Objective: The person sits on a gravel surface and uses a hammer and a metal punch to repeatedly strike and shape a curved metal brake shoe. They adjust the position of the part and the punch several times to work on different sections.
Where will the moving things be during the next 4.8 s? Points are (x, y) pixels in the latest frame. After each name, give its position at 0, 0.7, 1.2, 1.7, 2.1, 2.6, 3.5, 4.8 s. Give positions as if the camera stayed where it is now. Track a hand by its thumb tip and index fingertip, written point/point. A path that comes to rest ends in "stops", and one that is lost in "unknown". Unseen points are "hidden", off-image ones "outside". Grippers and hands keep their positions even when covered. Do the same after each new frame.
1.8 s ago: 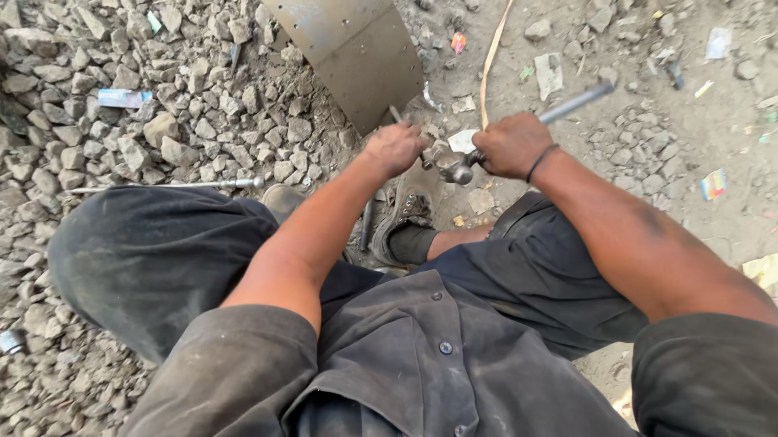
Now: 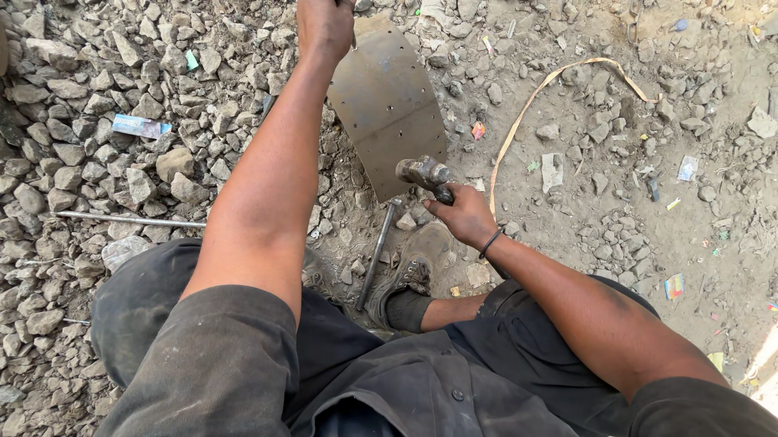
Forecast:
metal-handled hammer: (452, 200) (436, 86) (424, 53) (479, 193) (477, 209) (468, 199) hidden (432, 194)
rusty curved brake shoe: (387, 107) (387, 107) (387, 107) (387, 107) (379, 117) (389, 110) (592, 116) (579, 211)
short metal punch: (350, 34) outside outside (330, 55) (324, 96) (332, 92) (627, 94) (297, 158)
right hand: (427, 203)/(440, 201) (421, 72)/(430, 102) outside/(398, 13) (462, 167)/(460, 172) (468, 213)/(467, 214) (475, 211)/(483, 209) (452, 219)/(454, 210) (434, 208)/(454, 202)

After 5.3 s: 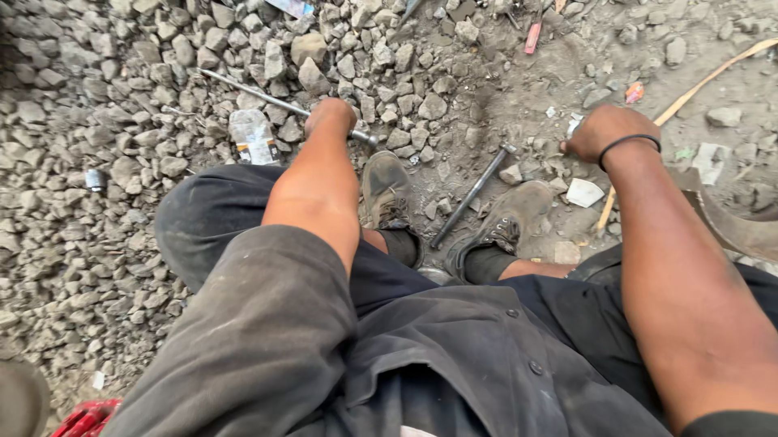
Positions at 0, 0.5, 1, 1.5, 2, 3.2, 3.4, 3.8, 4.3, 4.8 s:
metal-handled hammer: (569, 146) (587, 144) (593, 129) (586, 123) (588, 122) (607, 135) (603, 136) (627, 148) (633, 144) (636, 150)
grey-brown curved brake shoe with lining: hidden hidden outside outside outside (396, 52) (396, 45) (445, 48) (547, 30) (542, 27)
short metal punch: (392, 106) (348, 135) stops
left hand: (344, 120)/(336, 115) outside outside outside (341, 31)/(313, 37) (407, 45)/(366, 63) (410, 46)/(362, 60) (444, 51)/(424, 57) (527, 11)/(511, 20) (522, 63)/(494, 77)
right hand: (562, 147)/(595, 136) (584, 145)/(618, 139) (585, 140)/(613, 141) (574, 139)/(601, 137) (575, 136)/(598, 127) (598, 139)/(629, 140) (607, 130)/(628, 133) (642, 139)/(664, 149) (645, 143)/(663, 153) (649, 142)/(671, 157)

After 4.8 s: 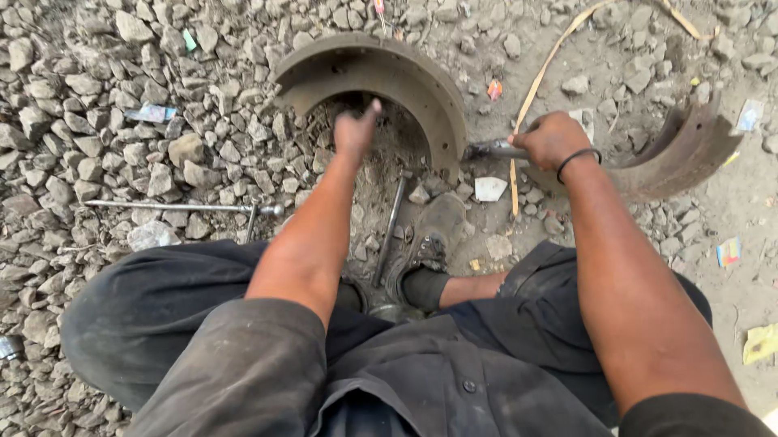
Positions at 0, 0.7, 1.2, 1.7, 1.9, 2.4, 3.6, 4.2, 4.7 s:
metal-handled hammer: (503, 149) (475, 185) (523, 139) (545, 121) (503, 133) (486, 149) (478, 141) (483, 138) (490, 111)
grey-brown curved brake shoe with lining: (387, 73) (382, 58) stops
long steel punch with bolt-like head: (389, 228) (378, 215) (381, 172) (400, 132) (404, 131) (400, 132) (400, 133) (390, 122) (395, 119)
left hand: (382, 107)/(367, 122) (378, 227)/(368, 220) (369, 181)/(348, 189) (381, 149)/(363, 155) (384, 152)/(367, 157) (382, 150)/(366, 159) stops
right hand: (509, 140)/(534, 146) (458, 196)/(466, 201) (496, 149)/(500, 156) (501, 137)/(505, 160) (473, 151)/(482, 173) (463, 158)/(473, 182) (458, 156)/(478, 165) (461, 152)/(474, 168) (469, 128)/(474, 145)

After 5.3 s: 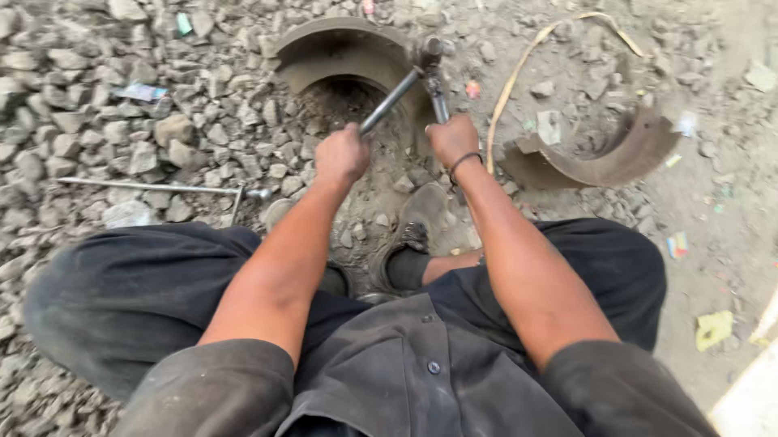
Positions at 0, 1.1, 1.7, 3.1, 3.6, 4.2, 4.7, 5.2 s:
metal-handled hammer: (439, 103) (447, 112) (438, 145) outside (444, 133) (433, 139) (436, 102) (457, 48)
long steel punch with bolt-like head: (387, 106) (388, 106) (375, 117) (383, 96) (374, 99) (368, 88) (371, 89) (377, 90)
right hand: (428, 129)/(440, 138) (438, 126)/(452, 127) (420, 159)/(434, 169) outside (429, 148)/(442, 159) (420, 156)/(433, 168) (418, 117)/(431, 140) (430, 60)/(447, 65)

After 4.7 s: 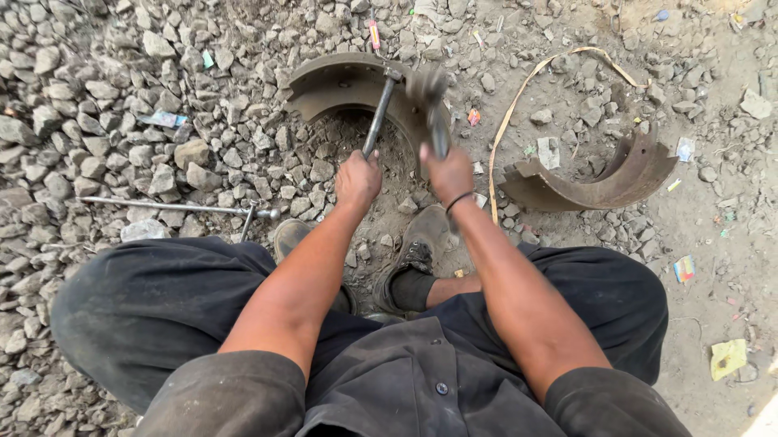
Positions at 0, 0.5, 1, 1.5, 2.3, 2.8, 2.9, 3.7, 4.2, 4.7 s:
metal-handled hammer: (438, 131) (456, 82) (444, 133) (469, 80) (439, 150) (432, 153) (432, 152) (507, 24) (403, 118) (438, 155)
long steel punch with bolt-like head: (377, 119) (382, 120) (380, 125) (380, 115) (374, 123) (358, 110) (364, 107) (373, 110) (369, 118) (364, 119)
left hand: (375, 152)/(365, 164) (379, 154)/(370, 164) (376, 153)/(365, 168) (377, 151)/(366, 162) (374, 147)/(364, 165) (359, 141)/(360, 165) (363, 140)/(362, 162) (377, 142)/(375, 161) (375, 143)/(369, 157) (370, 144)/(366, 167)
right hand: (421, 144)/(433, 166) (431, 93)/(447, 97) (428, 151)/(444, 167) (446, 102)/(453, 124) (425, 167)/(438, 181) (415, 169)/(427, 184) (414, 170)/(426, 185) (478, 40)/(472, 75) (391, 139)/(410, 146) (419, 170)/(432, 184)

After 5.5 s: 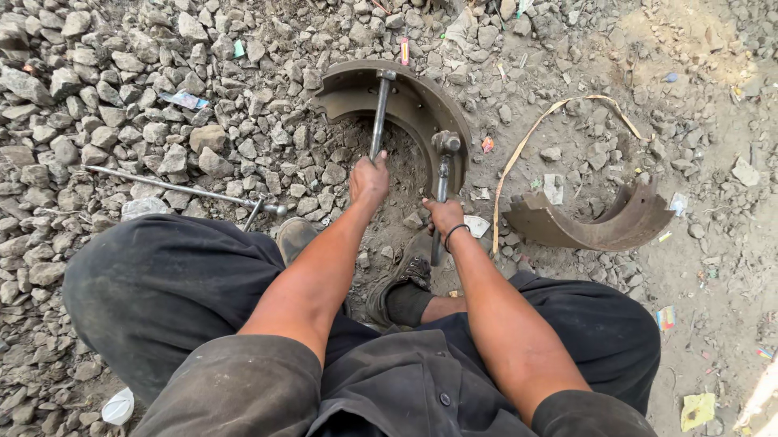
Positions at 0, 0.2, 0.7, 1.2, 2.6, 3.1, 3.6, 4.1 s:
metal-handled hammer: (442, 182) (445, 172) (451, 167) (458, 162) (552, 57) (425, 139) (441, 170) (441, 168)
long steel punch with bolt-like head: (379, 119) (380, 117) (384, 122) (386, 124) (381, 119) (370, 124) (363, 121) (365, 117)
right hand: (423, 195)/(430, 206) (430, 184)/(435, 201) (607, 17)/(573, 28) (438, 178)/(442, 192) (463, 82)/(463, 103) (409, 166)/(423, 180) (422, 184)/(432, 199) (424, 185)/(433, 200)

